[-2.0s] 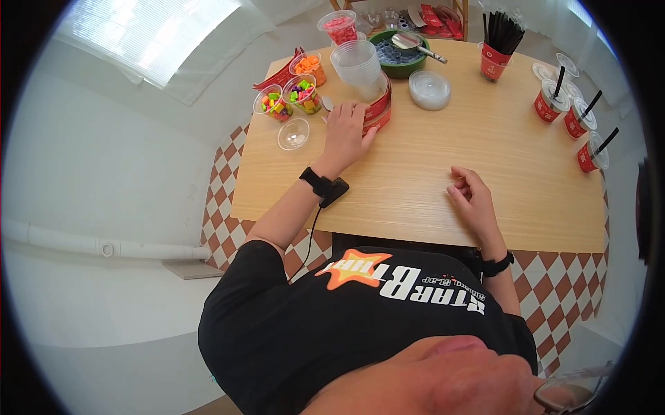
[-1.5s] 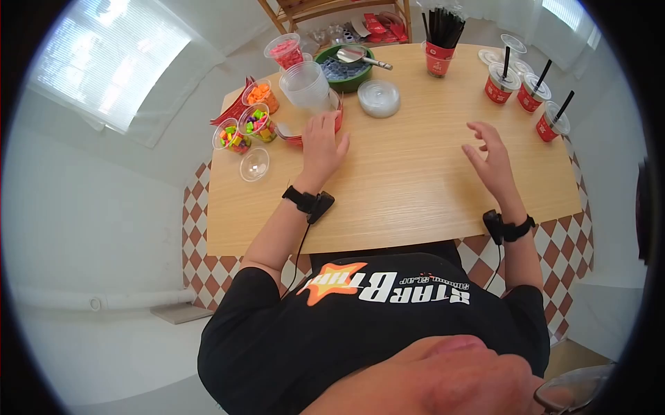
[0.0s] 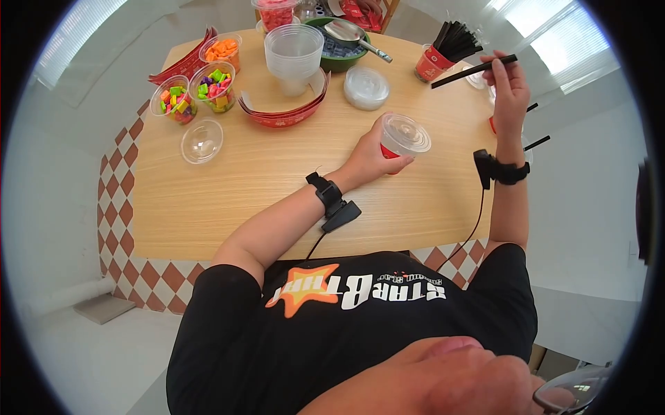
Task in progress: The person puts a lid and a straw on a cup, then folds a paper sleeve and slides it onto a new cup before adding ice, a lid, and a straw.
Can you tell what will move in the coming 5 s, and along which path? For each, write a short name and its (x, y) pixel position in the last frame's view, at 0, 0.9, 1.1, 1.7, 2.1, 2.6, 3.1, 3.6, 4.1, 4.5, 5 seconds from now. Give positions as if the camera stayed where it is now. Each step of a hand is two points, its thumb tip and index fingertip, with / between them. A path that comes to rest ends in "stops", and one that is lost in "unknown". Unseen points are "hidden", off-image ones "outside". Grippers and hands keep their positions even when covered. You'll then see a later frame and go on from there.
red paper cup sleeve: (392, 157) (389, 148) (388, 149) (387, 145) (384, 140) (384, 140) (388, 137) (386, 135) (383, 134) (389, 130) (407, 162)
clear plastic cup: (400, 145) (397, 137) (395, 132) (397, 128) (393, 123) (388, 119) (367, 21) (347, 5) (292, 45) stops
clear plastic lid: (406, 133) (405, 127) (409, 110) (365, 83) stops
left hand: (412, 161)/(397, 116) (409, 157)/(384, 104) (409, 153)/(386, 108) (408, 152)/(387, 106) (405, 146)/(378, 102) (402, 139)/(370, 100) (399, 138)/(368, 101) unknown
right hand: (496, 63)/(494, 52) (408, 117)/(409, 123) (414, 97)/(416, 100) (387, 97)/(385, 88) (392, 115)/(384, 100) (397, 126)/(385, 88) (360, 43)/outside (340, 26)/outside (325, 41)/(346, 14) (416, 102)/(407, 92) (434, 183)/(436, 147)

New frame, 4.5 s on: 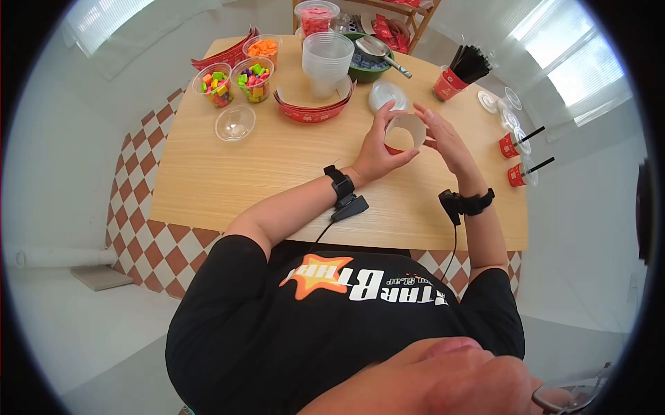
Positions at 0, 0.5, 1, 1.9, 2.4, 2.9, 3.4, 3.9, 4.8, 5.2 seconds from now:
red paper cup sleeve: (403, 136) (413, 159) (379, 201) (377, 186) (331, 134) (333, 108) (313, 116) stops
red paper cup sleeve: (515, 175) (515, 175) (515, 175) (515, 175) (515, 175) (517, 178) (510, 176) (411, 180) (411, 188) (412, 188)
clear plastic cup: (524, 173) (524, 173) (524, 173) (524, 173) (524, 173) (524, 175) (516, 173) (427, 167) (416, 165) (416, 164)
clear plastic lid: (530, 171) (530, 171) (530, 171) (530, 171) (530, 171) (531, 172) (525, 170) (441, 155) (423, 154) (423, 152)
black straw: (540, 166) (540, 166) (540, 166) (540, 166) (540, 166) (543, 166) (535, 164) (452, 148) (500, 72) hidden
left hand: (416, 151)/(390, 101) (412, 174)/(420, 133) (366, 123)/(377, 118) (370, 200)/(369, 191) (339, 129)/(335, 107) (347, 121)/(347, 102) (422, 183)/(424, 177) (424, 188)/(423, 141) (421, 177)/(419, 138) (422, 176)/(416, 135)
right hand: (428, 111)/(421, 103) (437, 177)/(440, 146) (477, 161)/(470, 131) (418, 161)/(410, 158) (422, 191)/(419, 186) (515, 174)/(534, 170) (520, 170)/(533, 173) (441, 175)/(453, 153) (508, 67)/(525, 61) (473, 69)/(483, 57)

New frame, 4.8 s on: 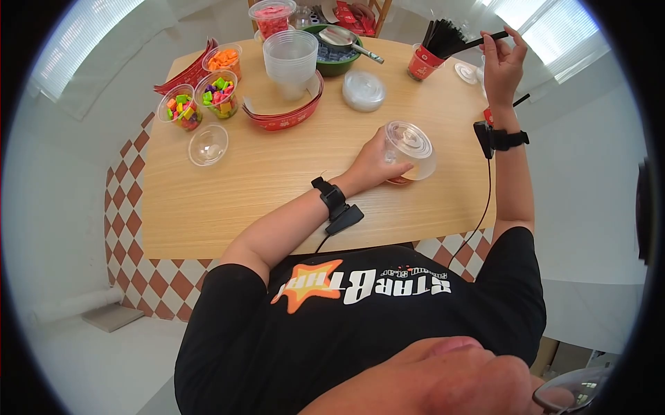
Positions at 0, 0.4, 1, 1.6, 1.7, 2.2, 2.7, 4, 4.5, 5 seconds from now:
red paper cup sleeve: (401, 176) (400, 177) (402, 176) (393, 166) (393, 167) (393, 165) (396, 164) (389, 160) (388, 162) (381, 165)
clear plastic cup: (402, 153) (401, 151) (399, 146) (387, 133) (387, 132) (388, 131) (388, 128) (335, 37) (301, 14) (291, 51)
clear plastic lid: (408, 140) (407, 138) (404, 133) (393, 120) (393, 114) (367, 86) stops
left hand: (410, 167)/(401, 126) (411, 166)/(398, 123) (409, 163)/(395, 121) (402, 151)/(384, 110) (403, 149)/(383, 110) (402, 146)/(376, 112) (402, 148)/(375, 112) (392, 134)/(361, 105) (391, 135)/(361, 105) (384, 129)/(361, 107)
right hand: (486, 38)/(503, 30) (448, 43)/(455, 30) (402, 144)/(405, 113) (397, 111)/(396, 90) (401, 100)/(399, 83) (382, 79)/(383, 71) (382, 97)/(383, 92) (344, 47)/(338, 16) (295, 24)/(320, 0) (393, 155)/(386, 127)

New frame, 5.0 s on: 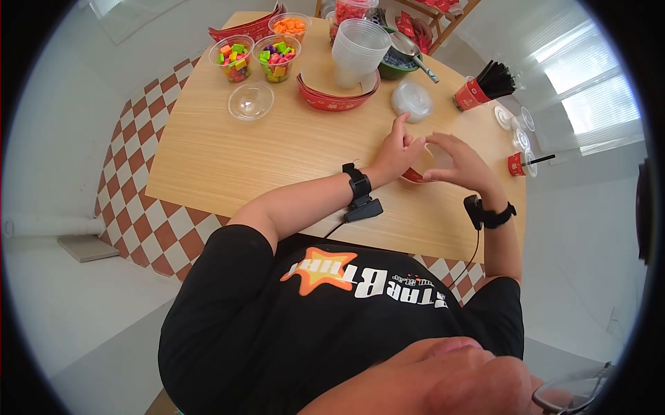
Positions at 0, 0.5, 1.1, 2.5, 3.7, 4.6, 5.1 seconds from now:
red paper cup sleeve: (415, 173) (428, 167) (356, 126) (357, 106) (334, 109) stops
red paper cup sleeve: (515, 164) (515, 164) (515, 164) (515, 164) (443, 164) (420, 157) (422, 159)
clear plastic cup: (524, 164) (524, 164) (524, 164) (524, 164) (456, 159) (452, 133) (452, 133)
clear plastic lid: (530, 163) (530, 163) (530, 163) (530, 163) (469, 154) (462, 126) (461, 126)
black straw: (540, 160) (540, 160) (540, 160) (540, 160) (485, 150) (487, 110) (484, 115)
left hand: (423, 142)/(407, 115) (418, 167)/(421, 144) (330, 131)/(326, 126) (358, 121)/(365, 105) (433, 187)/(434, 142) (431, 174)/(426, 142) (432, 176)/(426, 137)
right hand: (428, 168)/(428, 140) (457, 177)/(463, 175) (457, 188)/(460, 189) (503, 197)/(513, 191) (460, 171)/(474, 148) (511, 94)/(519, 87) (502, 105)/(512, 97)

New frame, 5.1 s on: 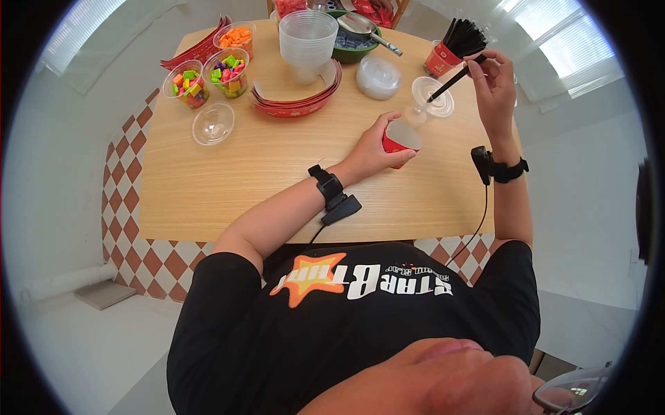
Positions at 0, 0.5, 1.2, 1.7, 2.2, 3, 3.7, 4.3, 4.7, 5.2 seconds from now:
red paper cup sleeve: (400, 140) (401, 141) (404, 160) (403, 159) (403, 159) (401, 157) (404, 158) (403, 157) (401, 157) (407, 168)
clear plastic cup: (425, 106) (428, 104) (418, 114) (422, 118) (422, 122) (416, 121) (417, 123) (415, 124) (415, 125) (419, 135)
clear plastic lid: (433, 96) (435, 96) (423, 105) (428, 111) (427, 116) (421, 113) stops
black straw: (455, 80) (456, 74) (448, 80) (453, 80) (453, 87) (469, 38) hidden hidden hidden hidden
left hand: (413, 157)/(399, 116) (415, 160)/(402, 118) (414, 170)/(415, 120) (412, 167)/(414, 123) (411, 165)/(413, 124) (413, 165)/(407, 113) (412, 161)/(407, 117) (409, 150)/(401, 111) (408, 148)/(401, 109) (415, 153)/(414, 127)
right hand: (473, 64)/(482, 53) (475, 48)/(487, 40) (459, 56)/(475, 48) (467, 52)/(479, 44) (476, 62)/(471, 45) (475, 39)/(483, 33) (426, 101)/(428, 98) (421, 102)/(428, 99) (427, 97)/(431, 93) (409, 105)/(416, 104)

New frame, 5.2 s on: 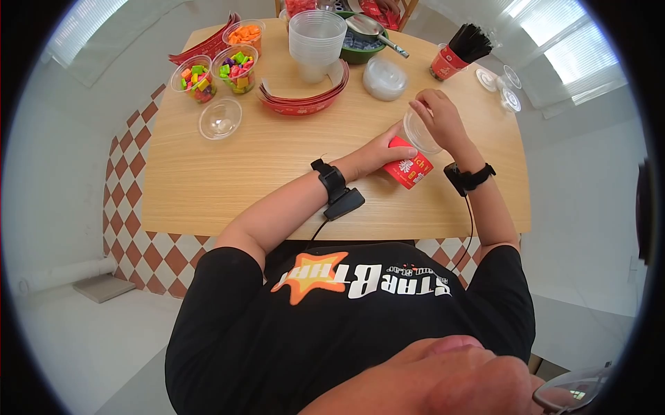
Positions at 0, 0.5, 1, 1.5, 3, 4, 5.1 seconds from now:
red paper cup sleeve: (408, 164) (407, 161) (408, 160) (401, 151) (418, 246) (413, 275) (404, 254)
clear plastic cup: (421, 134) (419, 128) (421, 127) (415, 118) (460, 136) stops
clear plastic lid: (423, 117) (439, 82) (383, 76) stops
left hand: (416, 151)/(417, 126) (416, 147)/(408, 118) (416, 148)/(408, 111) (405, 136)/(390, 104) (436, 164)/(423, 123) (438, 154)/(434, 157) (413, 135)/(406, 130)
right hand: (411, 104)/(419, 104) (457, 65)/(448, 72) (391, 75)/(392, 74) (432, 103)/(421, 96) (471, 178)/(473, 150) (435, 170)/(427, 168) (478, 188)/(451, 153)

